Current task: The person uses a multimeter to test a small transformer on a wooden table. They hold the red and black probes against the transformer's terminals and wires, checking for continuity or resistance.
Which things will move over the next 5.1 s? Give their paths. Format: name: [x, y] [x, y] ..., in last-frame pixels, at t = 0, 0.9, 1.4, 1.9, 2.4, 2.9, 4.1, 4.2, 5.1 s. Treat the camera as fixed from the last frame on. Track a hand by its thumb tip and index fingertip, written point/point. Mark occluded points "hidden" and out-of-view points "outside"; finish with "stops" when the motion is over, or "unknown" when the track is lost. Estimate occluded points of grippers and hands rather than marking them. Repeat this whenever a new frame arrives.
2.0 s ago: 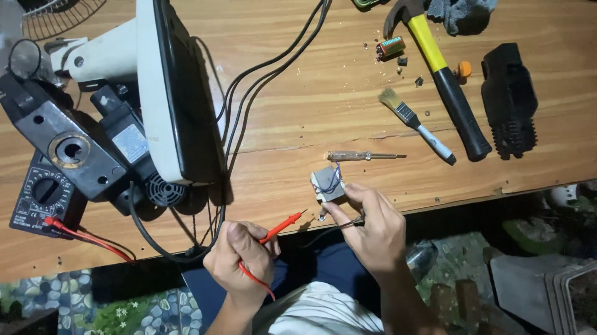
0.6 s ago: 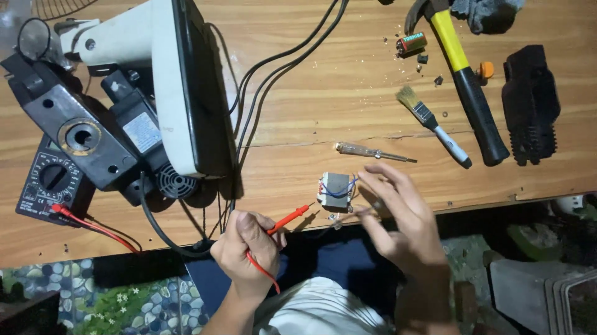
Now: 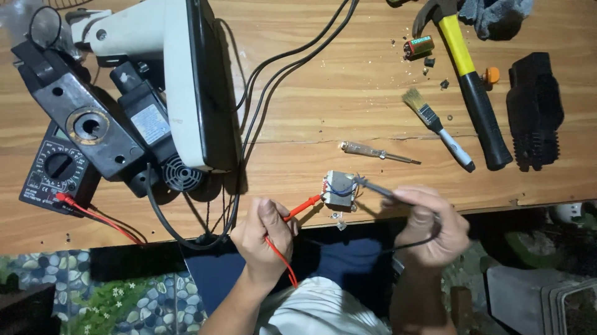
red multimeter probe: [298, 209] [300, 210] [303, 210] [302, 210] [303, 209] [302, 209] [302, 192] stops
black multimeter probe: [384, 192] [356, 188] [358, 189] [358, 189] [359, 189] [358, 192] [351, 209] stops
left hand: [266, 205]/[286, 215] [270, 204]/[288, 212] [276, 211]/[288, 214] [272, 212]/[287, 214] [273, 211]/[287, 214] [270, 210]/[287, 215] [272, 186]/[289, 199] [268, 186]/[288, 200] [264, 189]/[286, 203]
right hand: [415, 207]/[397, 196] [379, 190]/[366, 189] [366, 190]/[367, 183] [366, 191]/[367, 184] [366, 191]/[367, 184] [367, 195]/[368, 191] [362, 216]/[361, 213] stops

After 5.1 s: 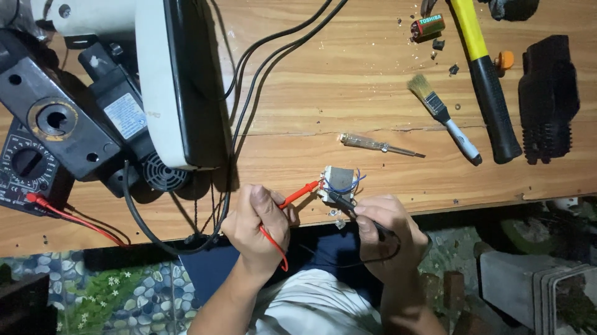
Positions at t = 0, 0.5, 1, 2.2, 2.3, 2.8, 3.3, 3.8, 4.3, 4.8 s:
red multimeter probe: [296, 195] [295, 196] [296, 195] [315, 223] [314, 224] [313, 223] [313, 222] [299, 227] [314, 201] [309, 203]
black multimeter probe: [351, 207] [350, 206] [351, 206] [384, 214] [392, 211] [386, 191] [385, 192] [371, 216] stops
left hand: [257, 190]/[281, 202] [257, 189]/[279, 204] [258, 189]/[277, 200] [286, 234]/[298, 239] [285, 234]/[296, 238] [281, 230]/[295, 232] [281, 228]/[296, 231] [258, 238]/[280, 239] [280, 210]/[293, 210] [273, 212]/[289, 210]
right hand: [365, 215]/[362, 214] [365, 216]/[361, 213] [363, 215]/[360, 211] [401, 229]/[397, 222] [411, 229]/[401, 216] [401, 197]/[396, 193] [401, 200]/[397, 193] [394, 223]/[386, 219] [387, 227]/[387, 224] [389, 229]/[388, 222]

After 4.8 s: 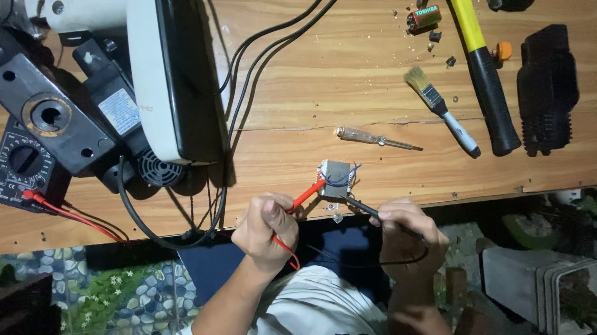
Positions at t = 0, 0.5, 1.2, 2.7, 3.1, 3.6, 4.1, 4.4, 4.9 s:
small transformer with red coil: [336, 180] [336, 180] [336, 180] [336, 180] [336, 180] [311, 181] [312, 181] [301, 190] [295, 192]
red multimeter probe: [305, 195] [300, 218] [286, 218] [259, 241] [259, 243] [258, 245] [257, 244] [256, 245] [249, 250]
black multimeter probe: [369, 211] [373, 214] [376, 218] [373, 228] [367, 225] [360, 219] [352, 214] hidden hidden
left hand: [268, 205]/[286, 204] [262, 227]/[281, 227] [245, 228]/[268, 230] [208, 245]/[238, 253] [207, 247]/[238, 256] [203, 251]/[237, 259] [202, 250]/[236, 259] [202, 250]/[238, 257] [196, 256]/[233, 262]
right hand: [385, 221]/[385, 214] [389, 220]/[385, 218] [394, 227]/[392, 227] [354, 211]/[354, 201] [350, 203]/[352, 198] [342, 195]/[345, 187] [314, 201]/[329, 181] [309, 216]/[320, 210] [300, 210]/[313, 201]

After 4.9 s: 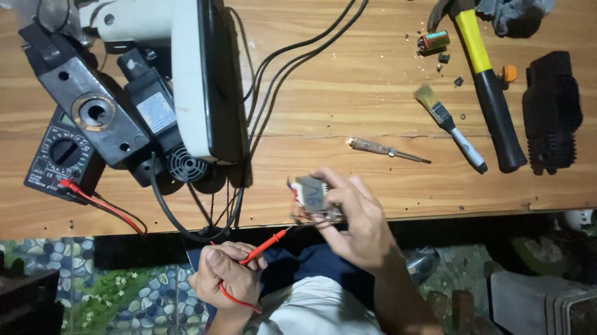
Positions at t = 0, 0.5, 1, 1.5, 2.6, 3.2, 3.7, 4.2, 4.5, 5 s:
small transformer with red coil: [309, 194] [333, 190] [337, 197] [341, 207] stops
red multimeter probe: [262, 248] [262, 245] [288, 246] [299, 240] [323, 252] [315, 248] [317, 244] [317, 241] [317, 240] [321, 243]
black multimeter probe: hidden hidden [375, 226] [378, 239] [384, 239] [375, 243] [376, 243] [376, 240] [375, 239] [380, 243]
left hand: [213, 248]/[246, 258] [211, 248]/[244, 257] [240, 247]/[271, 255] [253, 239]/[281, 247] [293, 276]/[303, 270] [281, 277]/[293, 265] [285, 271]/[298, 259] [286, 268]/[297, 257] [285, 264]/[296, 255] [287, 271]/[298, 262]
right hand: [313, 211]/[326, 203] [329, 218]/[353, 176] [352, 222]/[361, 194] [353, 225]/[366, 219] [406, 273]/[398, 251] [397, 269]/[386, 252] [398, 263]/[385, 253] [399, 264]/[385, 252] [400, 258]/[386, 249] [401, 272]/[392, 256]

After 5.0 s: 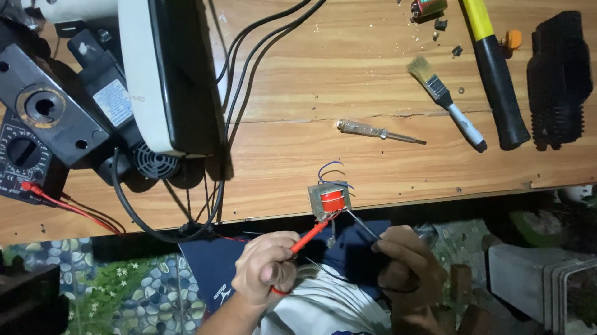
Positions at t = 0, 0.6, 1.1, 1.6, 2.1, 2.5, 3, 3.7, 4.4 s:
red multimeter probe: [308, 237] [313, 239] [321, 248] [314, 238] stops
black multimeter probe: [371, 233] [373, 233] [375, 238] [372, 236] [370, 234] [370, 234] [370, 229] [361, 219] [361, 222]
left hand: [271, 270]/[285, 257] [278, 269]/[290, 260] [289, 285]/[300, 267] [288, 272]/[295, 256] [282, 277]/[294, 258] [285, 262]/[296, 251] [284, 261]/[296, 253] stops
right hand: [394, 263]/[384, 246] [396, 256]/[385, 248] [392, 265]/[389, 251] [395, 258]/[390, 248] [394, 257]/[383, 245] [391, 259]/[385, 246] [394, 257]/[387, 237] [392, 212]/[375, 228] [392, 222]/[370, 229]

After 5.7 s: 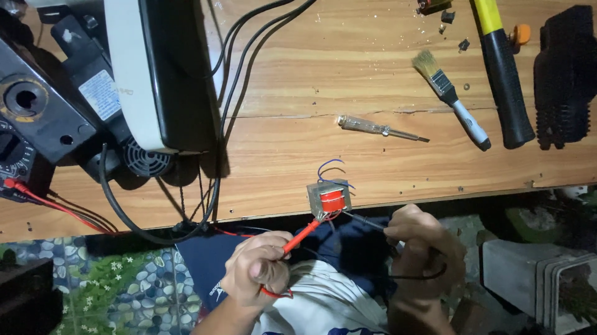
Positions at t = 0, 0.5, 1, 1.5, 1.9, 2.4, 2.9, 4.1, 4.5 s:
small transformer with red coil: [329, 198] [329, 198] [329, 198] [329, 198] [329, 198] [329, 198] [329, 198] [325, 176] [325, 175]
red multimeter probe: [299, 236] [301, 237] [303, 237] [303, 238] [303, 237] [303, 241] [290, 259] [276, 254] [273, 250]
black multimeter probe: [375, 225] [375, 226] [375, 226] [375, 226] [375, 226] [384, 232] hidden [370, 203] [363, 208]
left hand: [262, 264]/[275, 257] [266, 264]/[278, 257] [269, 263]/[282, 256] [268, 264]/[282, 255] [270, 265]/[283, 255] [269, 271]/[277, 264] [237, 281]/[262, 279] [223, 273]/[251, 272] [221, 269]/[250, 268]
right hand: [411, 240]/[389, 234] [408, 234]/[386, 235] [405, 230]/[385, 235] [405, 238]/[385, 233] [405, 241]/[385, 234] [415, 249]/[398, 242] [395, 239]/[384, 229] [341, 181]/[347, 167] [328, 194]/[340, 165]

